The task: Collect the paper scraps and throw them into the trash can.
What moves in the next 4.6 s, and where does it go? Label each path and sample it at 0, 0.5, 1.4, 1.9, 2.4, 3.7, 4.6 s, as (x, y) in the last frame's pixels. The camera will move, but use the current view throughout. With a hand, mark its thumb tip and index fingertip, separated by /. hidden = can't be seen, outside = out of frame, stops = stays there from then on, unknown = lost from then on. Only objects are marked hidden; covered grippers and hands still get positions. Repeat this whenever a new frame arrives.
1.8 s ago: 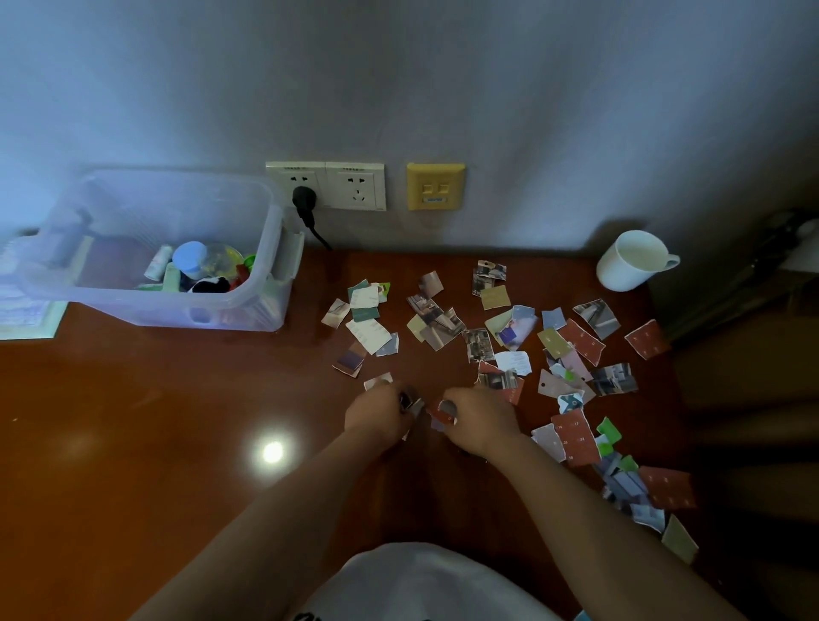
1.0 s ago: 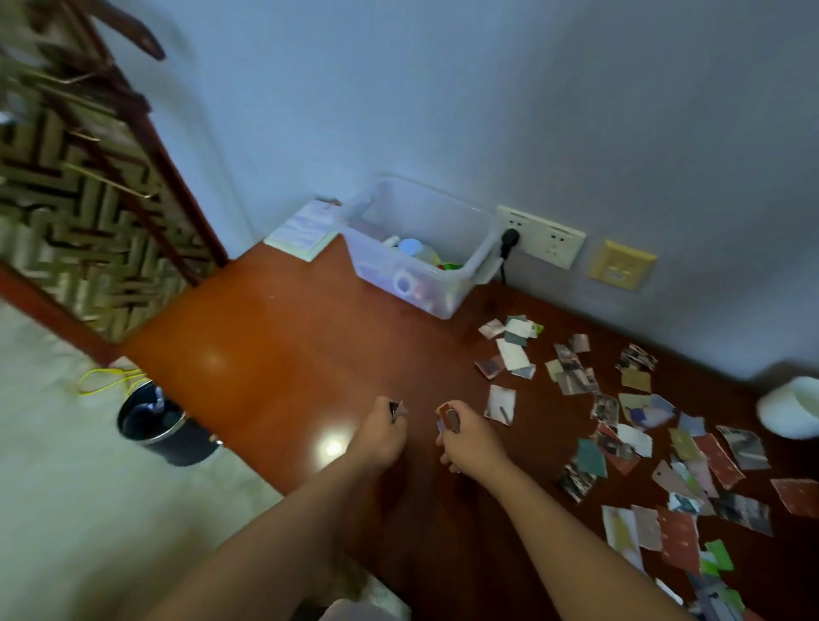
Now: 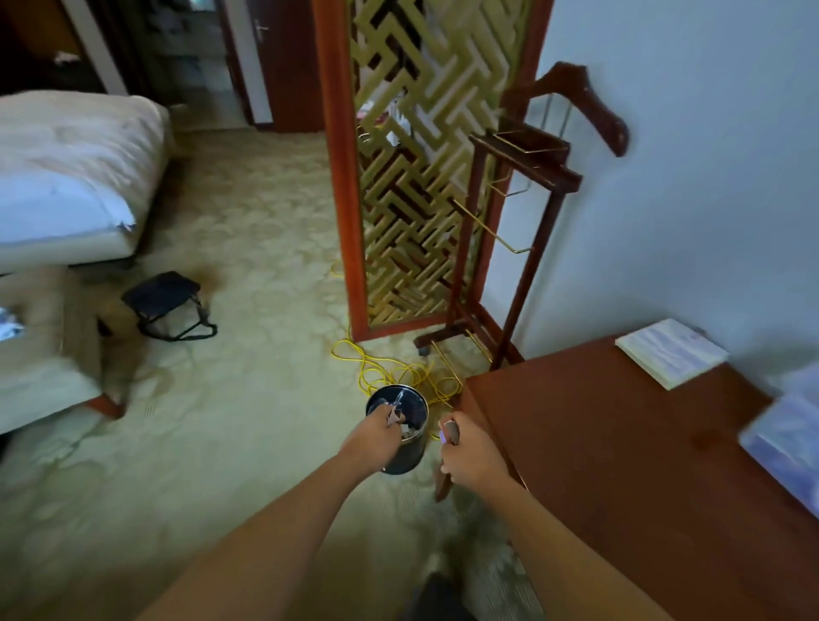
bunch of dark and white paper scraps: (395, 415) (380, 353) (395, 398) (394, 403) hidden hidden hidden
bunch of red and grey paper scraps: (449, 431) (418, 355) (411, 411) (407, 410) hidden hidden hidden
left hand: (395, 421)/(398, 419) (378, 355)/(383, 357) (401, 400)/(397, 404) (393, 403)/(390, 403) (392, 368)/(395, 369) (555, 349)/(572, 348) outside
right hand: (448, 447)/(437, 436) (416, 371)/(416, 358) (407, 412)/(408, 408) (398, 410)/(407, 410) (407, 369)/(416, 369) (565, 375)/(593, 374) outside

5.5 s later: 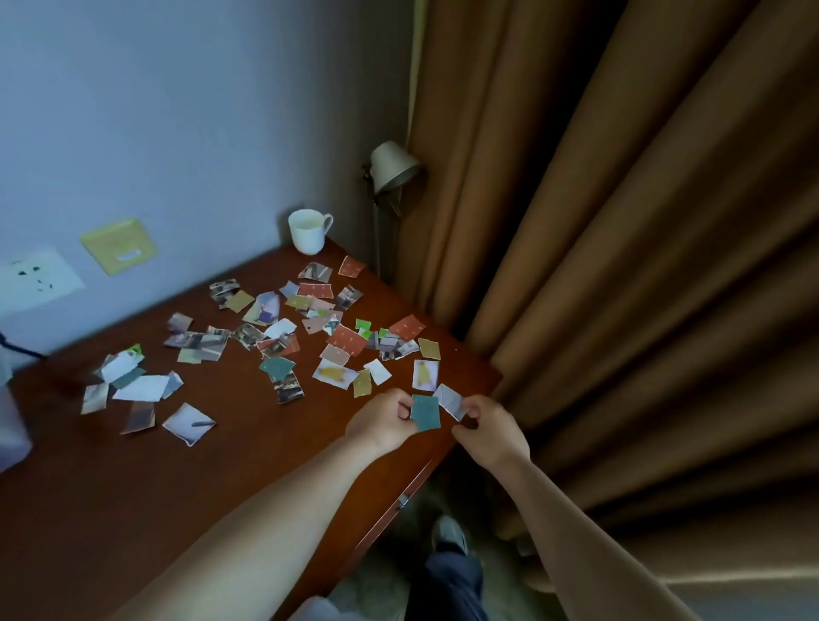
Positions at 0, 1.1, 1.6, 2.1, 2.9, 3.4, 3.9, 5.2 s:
bunch of teal and mixed paper scraps: (425, 412) (430, 400) (426, 366) (427, 367) (431, 363) (423, 359) (388, 337) (388, 343)
bunch of grey, red and green paper scraps: (450, 401) (448, 396) (442, 351) (427, 350) (435, 345) (436, 345) (419, 321) (405, 334)
left hand: (419, 421)/(412, 400) (429, 405)/(410, 391) (430, 375)/(417, 367) (429, 374)/(407, 362) (431, 373)/(406, 356) (412, 355)/(404, 354) (384, 323)/(386, 337) (384, 351)/(387, 341)
right hand: (454, 424)/(461, 398) (453, 403)/(440, 376) (445, 353)/(445, 351) (431, 351)/(423, 339) (441, 343)/(435, 341) (436, 340)/(427, 342) (399, 304)/(409, 320) (406, 344)/(405, 333)

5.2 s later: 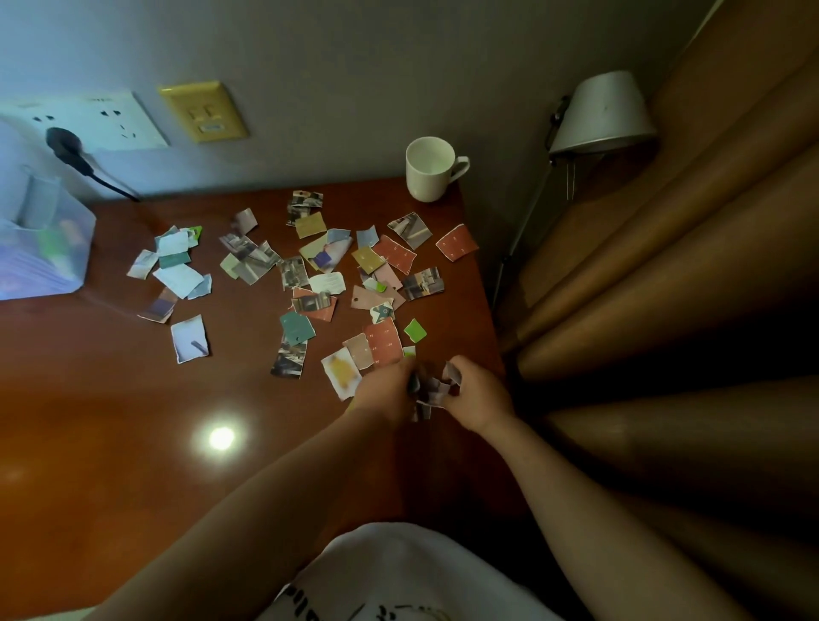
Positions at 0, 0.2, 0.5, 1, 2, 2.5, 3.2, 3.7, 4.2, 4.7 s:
bunch of teal and mixed paper scraps: (417, 383) (401, 374) (384, 372) (372, 379) (360, 383) (359, 386) (374, 390) (381, 400) (343, 384) (351, 368)
bunch of grey, red and green paper scraps: (447, 382) (445, 375) (444, 384) (436, 375) (417, 391) (422, 375) (418, 386) (423, 386) (418, 384) (399, 344)
left hand: (409, 387)/(420, 376) (403, 376)/(410, 363) (388, 378)/(396, 367) (376, 349)/(383, 337) (371, 372)/(376, 345) (368, 382)/(372, 356) (387, 407)/(381, 382) (387, 400)/(383, 385) (341, 378)/(356, 368) (364, 374)/(340, 360)
right hand: (441, 393)/(447, 383) (450, 367)/(448, 375) (439, 365)/(439, 368) (439, 371)/(443, 355) (412, 381)/(418, 366) (420, 381)/(419, 368) (410, 401)/(421, 371) (411, 391)/(414, 386) (407, 370)/(396, 360) (380, 355)/(400, 338)

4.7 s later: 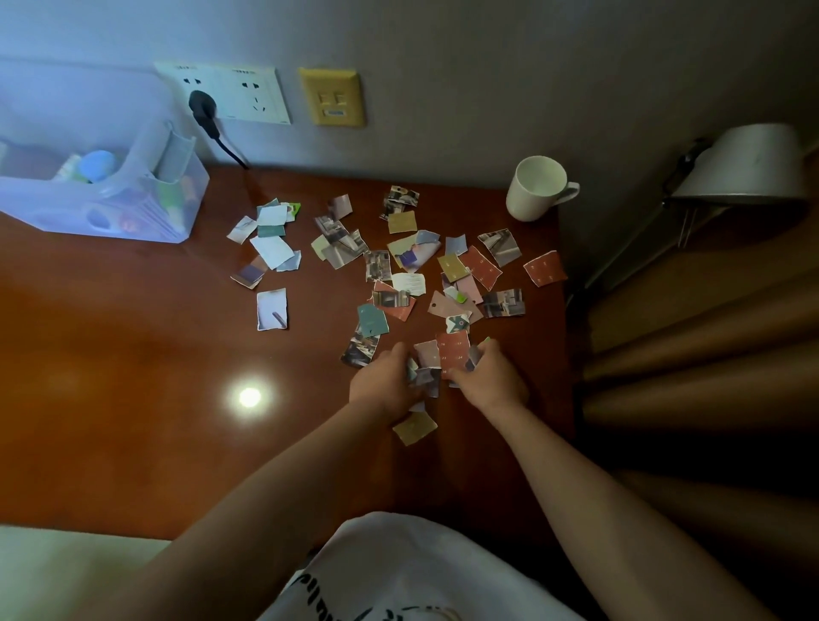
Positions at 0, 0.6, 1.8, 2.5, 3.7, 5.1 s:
bunch of teal and mixed paper scraps: (418, 373) (414, 370) (433, 351) (405, 376) outside outside
bunch of grey, red and green paper scraps: (470, 360) (466, 356) (464, 369) (460, 386) outside outside
left hand: (431, 382)/(408, 362) (415, 377)/(417, 365) (443, 355)/(430, 337) (410, 374)/(400, 376) outside outside
right hand: (449, 367)/(471, 353) (455, 360)/(454, 354) (463, 377)/(469, 350) (456, 389)/(458, 373) outside outside

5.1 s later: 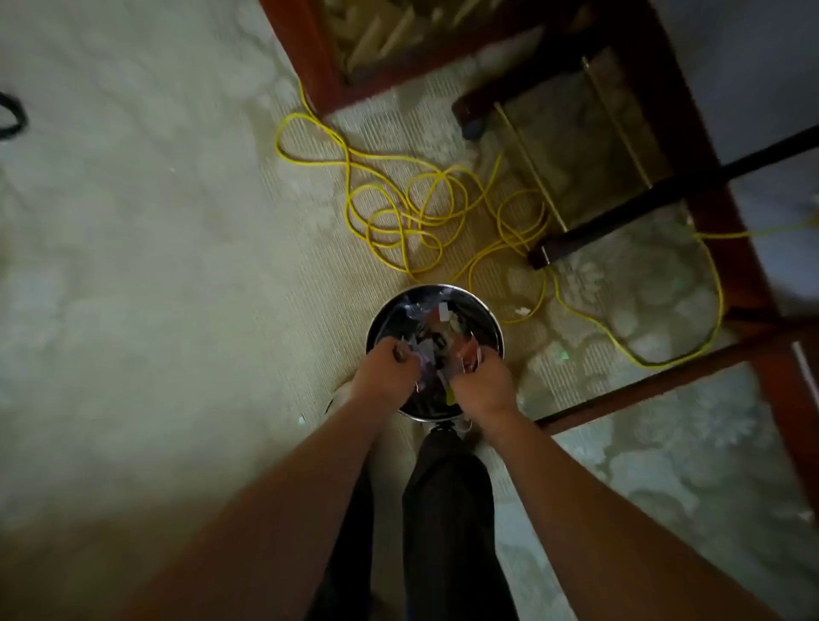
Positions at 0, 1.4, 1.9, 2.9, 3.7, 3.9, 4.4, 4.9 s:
left hand: (415, 355)/(408, 361) (477, 588)/(530, 490) unknown
right hand: (451, 359)/(458, 361) outside/(725, 579) unknown

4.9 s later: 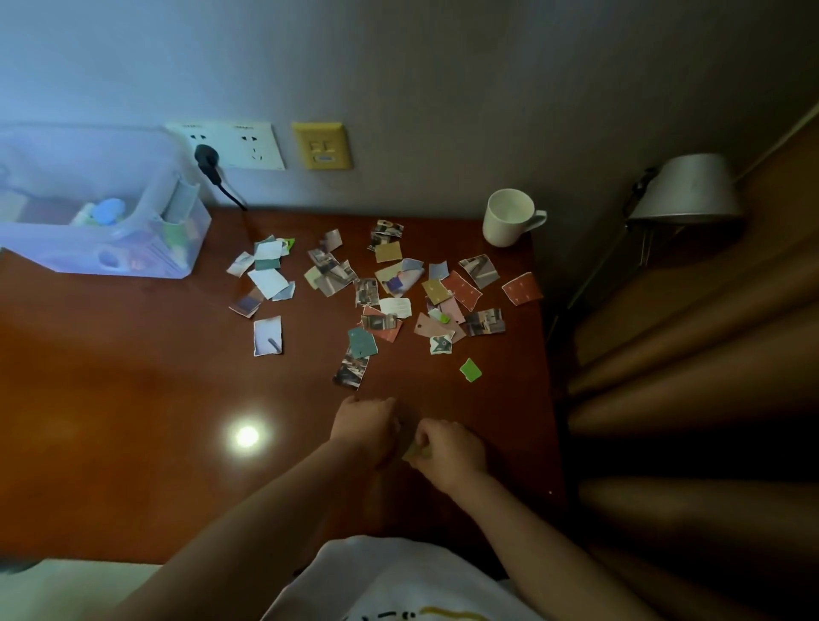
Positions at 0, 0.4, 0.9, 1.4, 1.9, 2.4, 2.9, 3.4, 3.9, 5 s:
bunch of white, yellow and printed paper scraps: (402, 428) (400, 410) (420, 375) (437, 343) (427, 335) (433, 326) (430, 332) (413, 309) (433, 315) (410, 288)
bunch of ochre, green and pink paper scraps: (415, 449) (423, 453) (465, 396) (471, 369) (477, 358) (479, 321) (481, 343) (480, 334) (459, 317) (443, 315)
left hand: (394, 418)/(399, 415) (393, 403)/(396, 401) (430, 364)/(414, 368) (445, 347)/(440, 325) (433, 330)/(435, 327) (435, 320)/(436, 315) (436, 334)/(424, 333) (425, 307)/(424, 291) (436, 315)/(435, 304) (425, 285)/(419, 288)
right hand: (409, 451)/(415, 437) (431, 455)/(414, 435) (456, 395)/(457, 375) (465, 370)/(474, 354) (473, 348)/(470, 336) (475, 322)/(480, 304) (469, 331)/(479, 333) (465, 311)/(464, 302) (435, 324)/(462, 308) (430, 324)/(447, 312)

